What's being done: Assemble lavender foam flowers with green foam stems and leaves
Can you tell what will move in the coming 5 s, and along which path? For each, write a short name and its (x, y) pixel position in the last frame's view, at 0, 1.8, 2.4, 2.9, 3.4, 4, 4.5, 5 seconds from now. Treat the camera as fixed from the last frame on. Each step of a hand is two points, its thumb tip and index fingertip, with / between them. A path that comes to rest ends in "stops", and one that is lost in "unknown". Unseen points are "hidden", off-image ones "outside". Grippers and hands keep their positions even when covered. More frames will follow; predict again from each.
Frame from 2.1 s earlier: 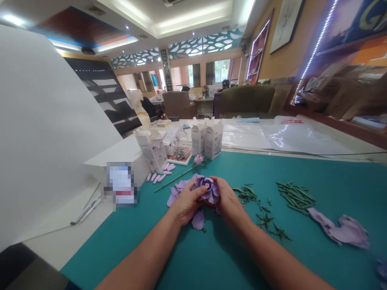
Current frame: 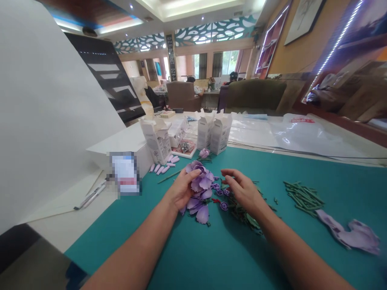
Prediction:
lavender petal: hidden (221, 177) (218, 181) (217, 182) stops
left hand: (203, 170)/(198, 168) (203, 172)/(198, 167) (203, 173)/(200, 168) (204, 174)/(202, 169) (205, 173)/(202, 169) (206, 175)/(202, 168) (208, 177)/(204, 168) (208, 177)/(205, 169)
right hand: (225, 176)/(220, 173) (223, 175)/(222, 178) (219, 179)/(226, 185) (219, 178)/(225, 184) (217, 180)/(224, 185) stops

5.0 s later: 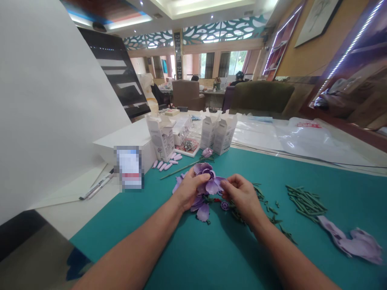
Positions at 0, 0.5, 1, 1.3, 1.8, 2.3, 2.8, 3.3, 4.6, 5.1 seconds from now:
lavender flower head: (206, 179) (204, 177) (207, 174) (207, 174) (211, 180) (216, 187) (208, 176) (196, 167) (204, 173) (208, 176)
lavender petal: (219, 183) (217, 182) (216, 181) (215, 182) (219, 191) (224, 201) (216, 185) hidden hidden hidden
lavender petal: (203, 213) (203, 213) (203, 213) (203, 213) (203, 213) (203, 213) (203, 213) (203, 213) (231, 178) (226, 174)
left hand: (211, 176)/(208, 167) (209, 173)/(206, 170) (208, 170)/(207, 172) (208, 170)/(206, 171) (208, 175)/(210, 175) (218, 187)/(219, 179) (205, 170)/(206, 168) (190, 159)/(192, 160) (203, 168)/(203, 167) (208, 173)/(207, 169)
right hand: (219, 179)/(227, 187) (219, 179)/(223, 183) (215, 182)/(222, 184) (213, 184)/(220, 185) (229, 172)/(227, 177) (223, 177)/(221, 177) (230, 172)/(224, 174) (212, 202)/(207, 204) (228, 175)/(228, 171) (229, 172)/(232, 180)

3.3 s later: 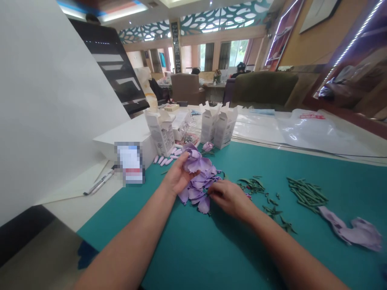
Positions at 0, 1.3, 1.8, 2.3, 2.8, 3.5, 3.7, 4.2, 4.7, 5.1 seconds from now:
lavender flower head: (196, 160) (204, 166) (207, 169) (209, 169) (210, 170) (210, 169) (210, 169) (210, 169) (210, 170) (204, 165)
lavender petal: (204, 205) (230, 171) (226, 167) (222, 172) (222, 172) (222, 172) (222, 172) (221, 173) (221, 175) (214, 163)
left hand: (189, 153)/(192, 154) (202, 162)/(202, 161) (208, 166)/(207, 163) (210, 168)/(209, 164) (211, 168)/(210, 165) (212, 169)/(210, 162) (212, 169)/(209, 162) (212, 170)/(210, 162) (213, 172)/(211, 160) (203, 162)/(201, 158)
right hand: (213, 195)/(207, 197) (228, 168)/(228, 164) (229, 165)/(232, 172) (224, 168)/(230, 177) (224, 169)/(229, 177) (225, 171)/(229, 178) (224, 170)/(229, 178) (224, 172)/(228, 178) (222, 172)/(227, 179) (227, 166)/(225, 175)

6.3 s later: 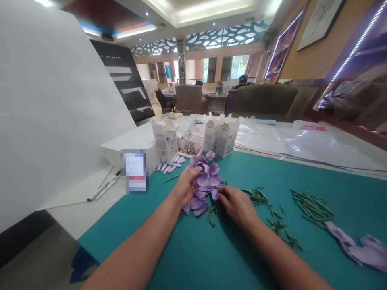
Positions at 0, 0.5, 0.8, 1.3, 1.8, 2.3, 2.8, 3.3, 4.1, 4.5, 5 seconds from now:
lavender flower head: (206, 173) (209, 177) (210, 176) (214, 179) (217, 182) (218, 183) (219, 184) (219, 184) (219, 185) (218, 185) (216, 183)
lavender petal: (215, 194) (220, 191) (227, 188) (232, 177) (232, 175) (231, 176) (232, 177) (231, 177) (230, 179) (229, 180) (227, 176)
left hand: (202, 168)/(201, 168) (206, 171)/(206, 169) (207, 173)/(207, 170) (215, 181)/(214, 169) (218, 185)/(217, 174) (219, 188)/(219, 176) (219, 189)/(220, 175) (220, 189)/(220, 177) (222, 189)/(220, 177) (223, 189)/(220, 179) (219, 183)/(218, 177)
right hand: (220, 194)/(217, 196) (225, 189)/(219, 187) (226, 185)/(227, 188) (233, 175)/(233, 179) (237, 172)/(238, 179) (236, 172)/(237, 180) (235, 173)/(238, 182) (234, 175)/(238, 183) (231, 178)/(235, 185) (229, 177)/(234, 186) (231, 175)/(227, 182)

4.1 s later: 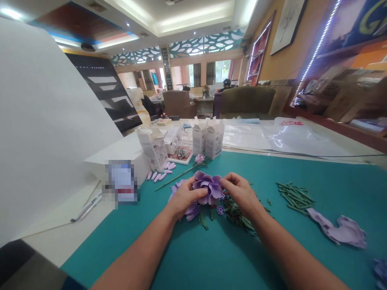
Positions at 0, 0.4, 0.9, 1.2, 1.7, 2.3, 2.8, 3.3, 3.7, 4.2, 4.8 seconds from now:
lavender flower head: (208, 188) (207, 188) (205, 186) (203, 185) (204, 185) (202, 184) (201, 183) (201, 182) (200, 181) (207, 187) (200, 182)
left hand: (209, 191)/(209, 179) (210, 191)/(209, 181) (207, 186)/(206, 179) (205, 184)/(204, 177) (207, 185)/(204, 176) (206, 182)/(202, 175) (205, 181)/(200, 180) (204, 182)/(201, 179) (203, 181)/(200, 176) (210, 188)/(208, 180) (190, 170)/(201, 174)
right hand: (218, 179)/(223, 186) (216, 178)/(222, 186) (217, 177)/(215, 184) (214, 179)/(212, 190) (211, 182)/(212, 190) (213, 183)/(218, 193) (208, 197)/(208, 200) (207, 193)/(210, 196) (212, 188)/(216, 196) (221, 177)/(215, 177) (220, 176)/(217, 177)

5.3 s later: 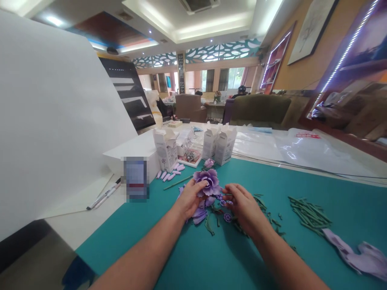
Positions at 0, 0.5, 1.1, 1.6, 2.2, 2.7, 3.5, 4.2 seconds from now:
lavender flower head: (207, 182) (219, 190) (230, 189) (236, 186) (238, 186) (239, 188) (237, 189) (238, 186)
long green stem with pink bud: (189, 178) (189, 178) (189, 178) (190, 174) (193, 173) (182, 189) (178, 189) (176, 191)
left hand: (209, 181)/(207, 177) (220, 199)/(222, 178) (200, 170)/(202, 166) (205, 172)/(202, 169) (206, 167)/(206, 166) (205, 185)/(210, 183) (200, 190)/(205, 186) (199, 191)/(204, 189)
right hand: (227, 183)/(225, 188) (232, 182)/(216, 187) (240, 178)/(229, 180) (246, 176)/(236, 176) (247, 176)/(240, 176) (246, 175)/(240, 178) (243, 177)/(237, 179) (241, 177)/(237, 177)

